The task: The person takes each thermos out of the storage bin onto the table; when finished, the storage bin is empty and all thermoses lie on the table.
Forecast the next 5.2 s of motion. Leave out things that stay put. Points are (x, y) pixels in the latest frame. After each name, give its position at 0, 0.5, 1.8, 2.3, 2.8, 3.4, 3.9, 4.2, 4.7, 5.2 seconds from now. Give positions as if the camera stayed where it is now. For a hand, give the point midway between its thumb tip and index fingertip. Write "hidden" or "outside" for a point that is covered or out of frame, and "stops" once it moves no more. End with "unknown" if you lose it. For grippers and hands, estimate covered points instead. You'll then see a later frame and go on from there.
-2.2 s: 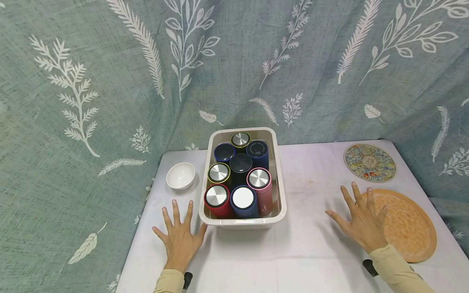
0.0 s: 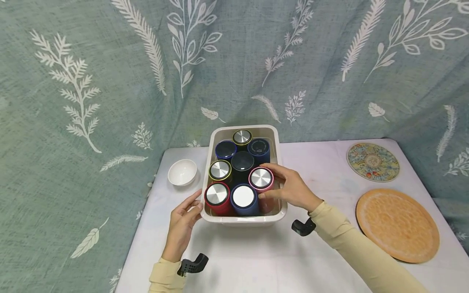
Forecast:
pink thermos with steel lid: (263, 186) (266, 190) (282, 167) (324, 145) (336, 150) (345, 154) (345, 151) stops
right hand: (250, 181) (253, 184) (284, 158) (328, 131) (333, 133) (344, 136) (346, 134) stops

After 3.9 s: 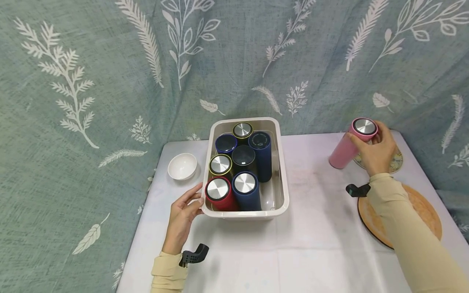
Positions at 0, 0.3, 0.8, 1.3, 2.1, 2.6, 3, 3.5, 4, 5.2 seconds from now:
right hand: (350, 127) (351, 125) (349, 125) (351, 125) (356, 120) (334, 124) (303, 148) (278, 173) (259, 186) (240, 185)

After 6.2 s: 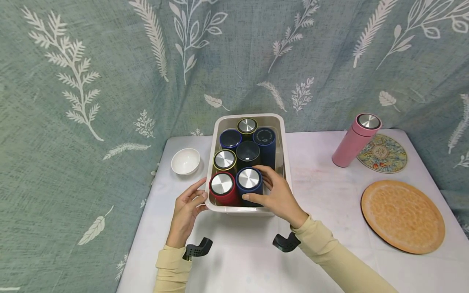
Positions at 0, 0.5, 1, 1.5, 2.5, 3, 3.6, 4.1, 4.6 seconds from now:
navy thermos with steel lid: (250, 187) (250, 187) (251, 188) (252, 187) (272, 176) (292, 171) (317, 165) (335, 166) (338, 170)
right hand: (239, 182) (237, 182) (238, 183) (241, 183) (265, 171) (290, 162) (320, 151) (336, 150) (337, 153)

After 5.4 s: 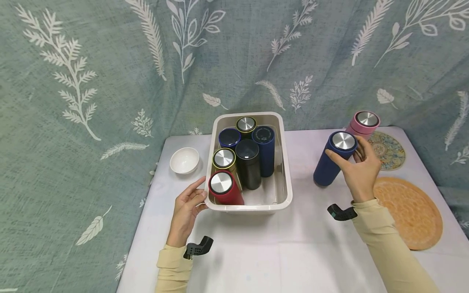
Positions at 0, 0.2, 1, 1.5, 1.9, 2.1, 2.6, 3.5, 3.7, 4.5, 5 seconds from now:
navy thermos with steel lid: (332, 160) (330, 158) (329, 148) (329, 145) (328, 145) (328, 144) (327, 144) (326, 139) stops
right hand: (329, 143) (327, 142) (327, 134) (327, 129) (329, 127) (329, 126) (328, 125) (320, 117) (308, 120) (272, 139) (261, 138)

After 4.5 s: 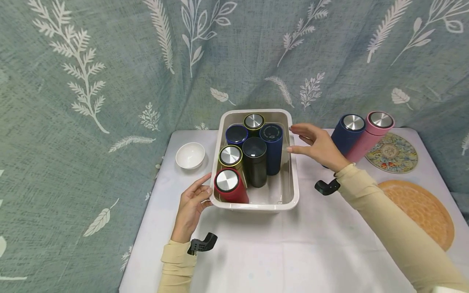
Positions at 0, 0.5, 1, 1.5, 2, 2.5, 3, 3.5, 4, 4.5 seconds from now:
navy thermos with dark glossy lid: (273, 148) (273, 148) (273, 148) (274, 148) (275, 148) (276, 149) (278, 151) (280, 145) (291, 129) (302, 125)
right hand: (281, 137) (269, 136) (264, 136) (263, 136) (263, 137) (266, 139) (268, 141) (273, 132) (289, 118) (301, 116)

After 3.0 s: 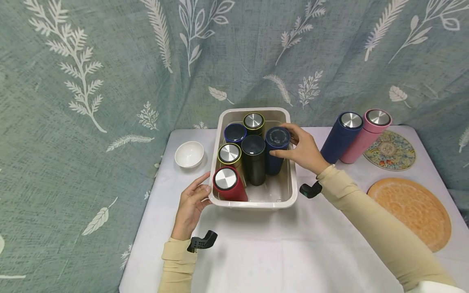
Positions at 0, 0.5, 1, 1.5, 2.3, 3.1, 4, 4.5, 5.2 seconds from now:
navy thermos with dark glossy lid: (276, 150) (278, 143) (289, 127) (299, 123) (317, 130) (310, 143) stops
right hand: (266, 139) (271, 130) (287, 117) (298, 114) (316, 118) (301, 130) (302, 129) (307, 127) (313, 128)

